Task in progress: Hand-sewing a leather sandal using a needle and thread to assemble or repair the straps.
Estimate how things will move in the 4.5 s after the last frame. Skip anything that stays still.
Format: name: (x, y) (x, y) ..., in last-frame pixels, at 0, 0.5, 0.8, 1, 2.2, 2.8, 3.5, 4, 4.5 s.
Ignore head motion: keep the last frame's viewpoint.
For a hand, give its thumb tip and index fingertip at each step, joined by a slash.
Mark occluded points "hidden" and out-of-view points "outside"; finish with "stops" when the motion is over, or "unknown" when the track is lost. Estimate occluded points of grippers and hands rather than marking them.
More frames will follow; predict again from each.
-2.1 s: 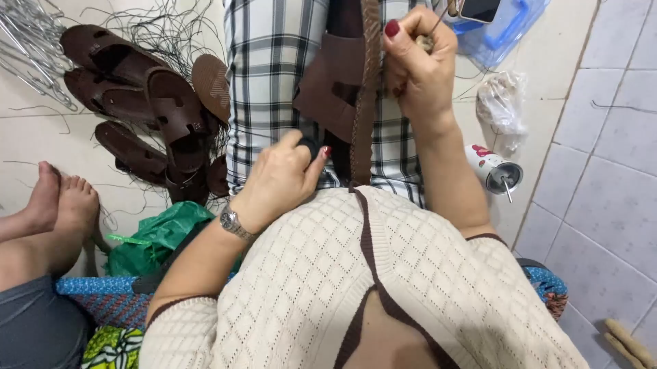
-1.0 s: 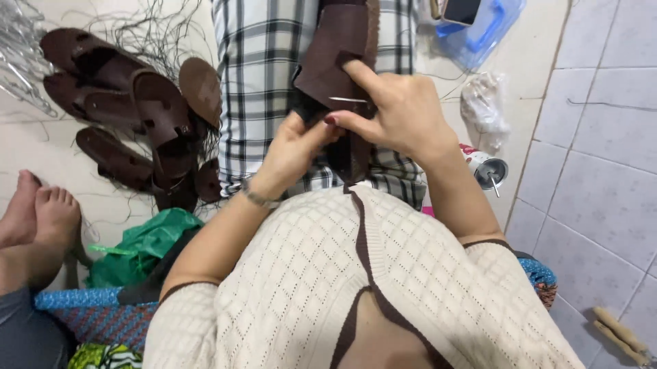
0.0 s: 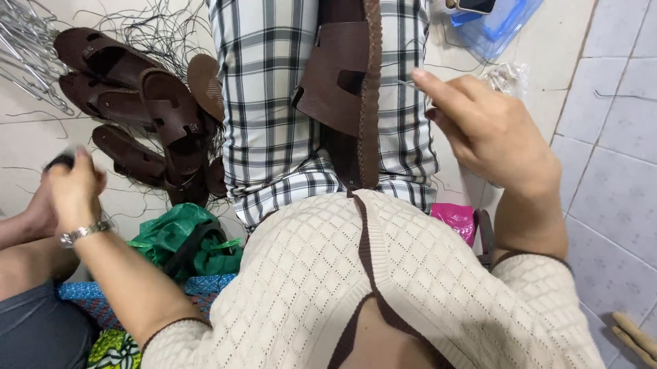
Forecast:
brown leather sandal: (344, 84) (353, 79) (360, 78) (362, 84) (340, 72) (344, 82) stops
wooden-handled sewing awl: (452, 111) (429, 65) (433, 65) (431, 63) (418, 81) (401, 47) (424, 64) (411, 76) (420, 67)
left hand: (76, 151)/(81, 146) (346, 159)/(318, 32) (391, 139)/(354, 20) (397, 133)/(360, 46) (321, 163)/(322, 151) (337, 130)/(323, 116) (335, 134)/(317, 130) (336, 138)/(321, 121) (339, 133)/(324, 116)
right hand: (437, 107)/(420, 75) (420, 77)/(383, 57) (446, 95)/(392, 51) (440, 82)/(389, 47) (327, 149)/(326, 122) (393, 59)/(386, 64) (430, 54)/(398, 65) (387, 54)/(384, 57) (435, 56)/(392, 66)

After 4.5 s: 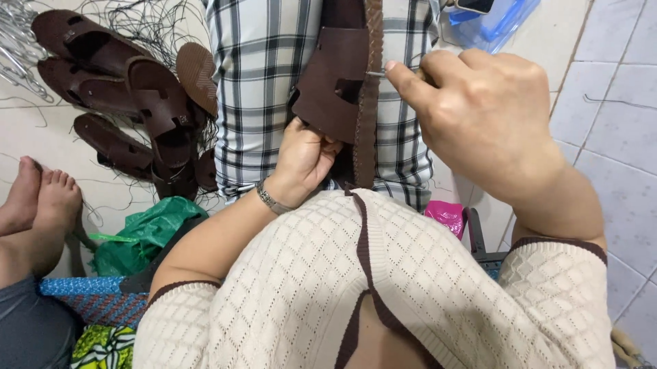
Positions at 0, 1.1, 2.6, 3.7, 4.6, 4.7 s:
wooden-handled sewing awl: (423, 77) (415, 91) (399, 76) (432, 116) (551, 65) (562, 61)
left hand: (334, 135)/(320, 117) (336, 134)/(321, 123) (341, 124)/(325, 110) (281, 135)/(275, 118) (276, 136)/(253, 102) (305, 152)/(290, 117)
right hand: (437, 65)/(394, 74) (400, 74)/(388, 68) (408, 65)/(362, 62) (389, 97)/(396, 91) unknown

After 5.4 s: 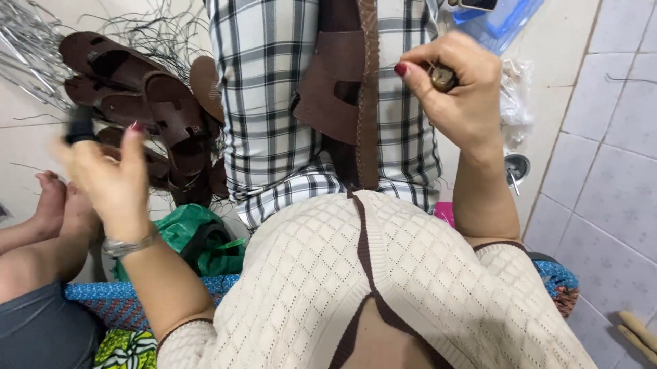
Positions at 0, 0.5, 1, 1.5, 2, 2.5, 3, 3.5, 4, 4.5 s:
wooden-handled sewing awl: (441, 76) (433, 90) (433, 71) (425, 77) (423, 83) (424, 76) (412, 75) (430, 85) (419, 61) (515, 112)
dark sewing thread: (388, 72) (380, 87) hidden hidden hidden hidden hidden (318, 149) (360, 115) (405, 79)
left hand: (138, 122)/(128, 127) (300, 195)/(313, 171) (245, 168)/(244, 193) (356, 164)/(328, 35) (368, 162)/(352, 24) (384, 154)/(358, 25) (367, 152)/(329, 25) (316, 176)/(318, 168) (336, 130)/(320, 118) (297, 138)/(291, 119)
right hand: (397, 68)/(403, 64) (388, 83)/(393, 85) (401, 62)/(405, 69) (416, 81)/(384, 63) (438, 85)/(378, 54) (419, 84)/(383, 61) (385, 70)/(373, 58) (324, 166)/(322, 158) (401, 63)/(403, 61) (508, 126)/(496, 117)

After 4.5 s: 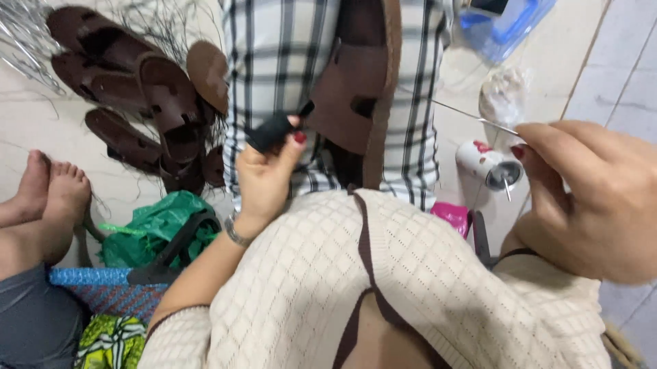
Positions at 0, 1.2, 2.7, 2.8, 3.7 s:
brown leather sandal: (355, 94) (355, 94) hidden hidden (347, 82)
wooden-handled sewing awl: (518, 134) hidden hidden hidden (418, 99)
dark sewing thread: (413, 93) (460, 103) hidden hidden hidden
left hand: (299, 143)/(294, 124) (218, 138)/(198, 117) (277, 104)/(257, 58) (330, 111)/(309, 64) (197, 41)/outside
right hand: (511, 147)/(499, 137) (624, 92)/(630, 78) unknown

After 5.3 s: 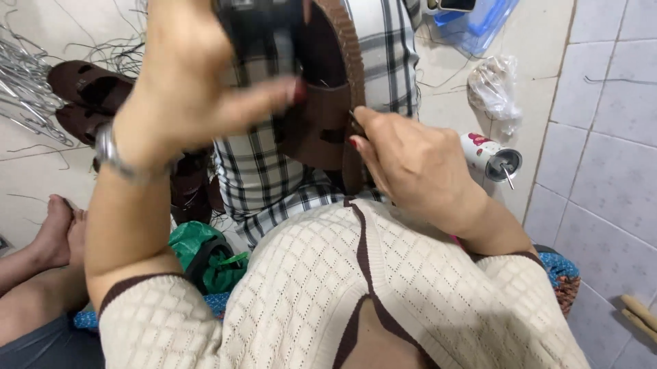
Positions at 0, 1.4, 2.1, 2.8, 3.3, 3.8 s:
wooden-handled sewing awl: (361, 125) (367, 142) (365, 140) (427, 144) (428, 121) hidden
dark sewing thread: hidden (326, 80) (325, 77) (381, 115) (387, 113) (447, 106)
right hand: (357, 134)/(360, 115) (351, 145)/(363, 122) (350, 144)/(363, 122) (429, 160)/(413, 145) (431, 107)/(400, 107) (596, 78)/(602, 66)

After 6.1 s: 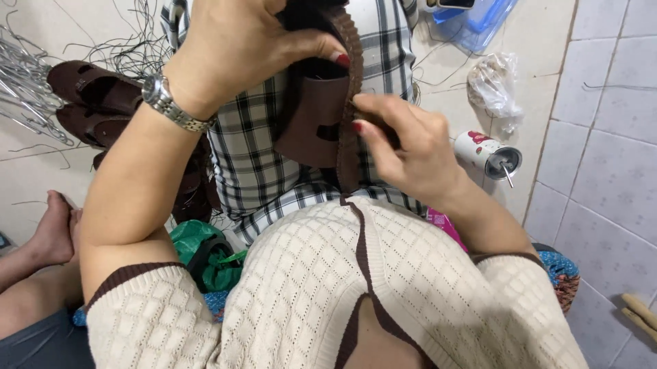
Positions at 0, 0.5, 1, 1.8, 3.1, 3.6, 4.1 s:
wooden-handled sewing awl: (378, 125) (399, 121) (399, 121) (360, 136) (426, 147) (398, 135) hidden
dark sewing thread: hidden hidden hidden (314, 89) (385, 118) (366, 112) (453, 112)
right hand: (360, 122)/(359, 101) (481, 304)/(524, 253) (497, 338)/(542, 337) (349, 143)/(360, 120) (420, 139)/(408, 144) (391, 108)/(379, 101) unknown

